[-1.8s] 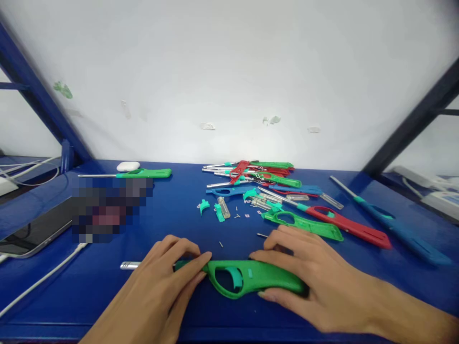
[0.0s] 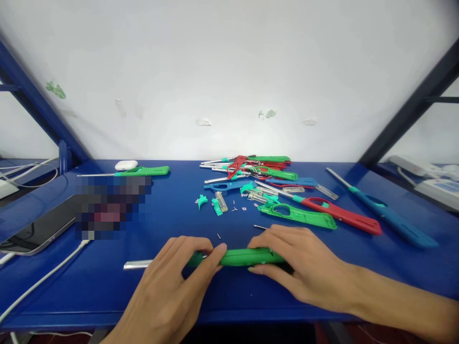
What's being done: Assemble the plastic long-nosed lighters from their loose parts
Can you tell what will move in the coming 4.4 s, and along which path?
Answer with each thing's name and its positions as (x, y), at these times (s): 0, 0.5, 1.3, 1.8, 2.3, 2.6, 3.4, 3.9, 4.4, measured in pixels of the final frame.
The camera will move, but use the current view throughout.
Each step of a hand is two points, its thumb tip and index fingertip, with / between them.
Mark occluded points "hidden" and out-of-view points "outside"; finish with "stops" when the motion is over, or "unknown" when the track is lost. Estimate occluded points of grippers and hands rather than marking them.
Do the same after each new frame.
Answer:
green long-nosed lighter: (228, 258) (227, 257) (232, 263) (231, 258) (264, 200) (264, 197) (267, 193) (271, 190) (239, 234)
left hand: (201, 264)/(226, 248) (209, 268)/(211, 234) (205, 265)/(225, 255) (192, 254)/(215, 243) (191, 247)/(215, 229) (193, 250)/(219, 239) (199, 254)/(223, 245) (195, 246)/(217, 235) (192, 261)/(229, 247)
right hand: (254, 267)/(249, 255) (258, 261)/(261, 259) (255, 266)/(257, 264) (286, 297)/(238, 242) (270, 214)/(260, 186) (271, 214)/(263, 179) (270, 213)/(263, 176) (272, 209)/(269, 175) (265, 257)/(241, 227)

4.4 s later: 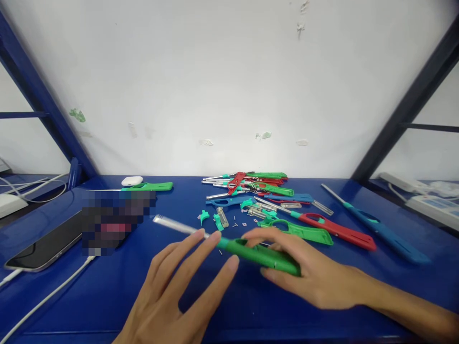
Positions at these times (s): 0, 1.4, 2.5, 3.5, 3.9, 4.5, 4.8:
green long-nosed lighter: (240, 250) (241, 274) stops
small screwdriver with purple handle: (268, 246) (279, 243) (298, 212) (300, 208) (302, 214) (296, 215) (301, 211)
left hand: (197, 276)/(232, 261) (209, 242)/(215, 255) (224, 224)/(220, 239) (246, 235)/(231, 274) (259, 234)/(232, 261) (253, 233)/(245, 231) (259, 235)/(252, 237)
right hand: (266, 272)/(243, 242) (274, 243)/(280, 246) (285, 214)/(280, 217) (294, 197)/(291, 192) (292, 207)/(289, 195) (287, 207)/(285, 197) (293, 206)/(290, 194)

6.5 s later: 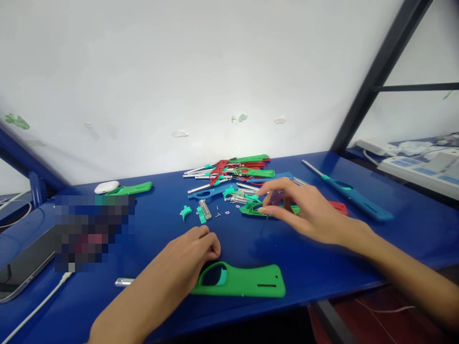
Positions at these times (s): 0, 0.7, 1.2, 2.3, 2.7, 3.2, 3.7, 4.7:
green long-nosed lighter: (214, 280) (214, 280) (214, 280) (214, 280) (204, 282) (204, 280) (207, 281) (201, 279)
small screwdriver with purple handle: (273, 203) (332, 231) (335, 235) (317, 261) (309, 272) (305, 258) (298, 260) (291, 258)
left hand: (205, 251)/(215, 262) (253, 246)/(263, 254) (259, 250)/(275, 254) (276, 272)/(293, 262) (286, 271)/(299, 273) (269, 268)/(292, 267) (278, 274)/(289, 269) (272, 277)/(285, 256)
right hand: (261, 211)/(258, 197) (323, 222)/(348, 209) (322, 231)/(355, 216) unknown

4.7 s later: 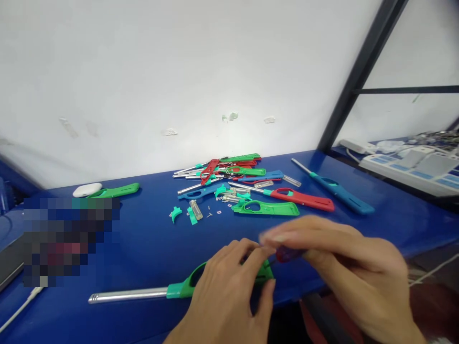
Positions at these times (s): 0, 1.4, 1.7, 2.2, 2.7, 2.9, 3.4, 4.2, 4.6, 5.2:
green long-nosed lighter: (192, 283) (193, 280) (194, 282) (193, 281) (192, 282) (191, 284) (189, 285) (197, 266) (204, 261) (207, 258)
small screwdriver with purple handle: (283, 255) (284, 256) (282, 251) (283, 251) (279, 249) (283, 246) (329, 207) (302, 226) stops
left hand: (264, 276)/(277, 253) (265, 275)/(277, 260) (266, 275)/(277, 254) (263, 272)/(275, 255) (260, 271)/(274, 254) (260, 269)/(272, 250) (259, 268)/(268, 244) (260, 263)/(266, 229) (242, 259)/(258, 262) (251, 258)/(265, 253)
right hand: (293, 248)/(275, 248) (279, 250)/(269, 260) (279, 248)/(261, 239) (275, 245)/(263, 240) (275, 242)/(271, 247) (283, 238)/(265, 215) (334, 204)/(346, 203) (261, 262)/(255, 255) (266, 273)/(261, 254) (269, 275)/(265, 251)

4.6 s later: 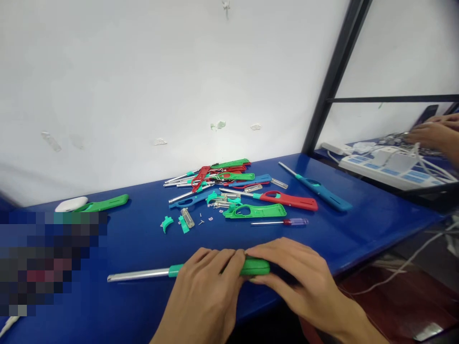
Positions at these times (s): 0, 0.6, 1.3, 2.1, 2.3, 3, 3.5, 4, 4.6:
green long-nosed lighter: (195, 269) (199, 266) (208, 269) (220, 247) (234, 231) (216, 250) (209, 250) (221, 231) hidden
left hand: (232, 264)/(248, 266) (240, 262)/(254, 256) (211, 270)/(223, 243) (207, 254)/(236, 246) (210, 259)/(235, 258) (200, 244)/(220, 237) (199, 245)/(212, 241) (195, 240)/(209, 218) (183, 237)/(199, 229)
right hand: (255, 275)/(249, 257) (257, 276)/(252, 253) (285, 230)/(280, 227) (251, 265)/(235, 231) (251, 248)/(244, 228) (244, 261)/(234, 236) (246, 255)/(235, 242) (260, 233)/(252, 223) unknown

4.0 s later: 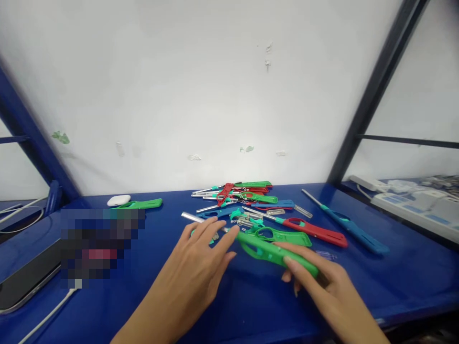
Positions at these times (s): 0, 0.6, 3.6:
green long-nosed lighter: (252, 245) hidden (365, 224)
left hand: (226, 249)/(240, 231) (214, 244)/(226, 240) (212, 249)/(214, 243)

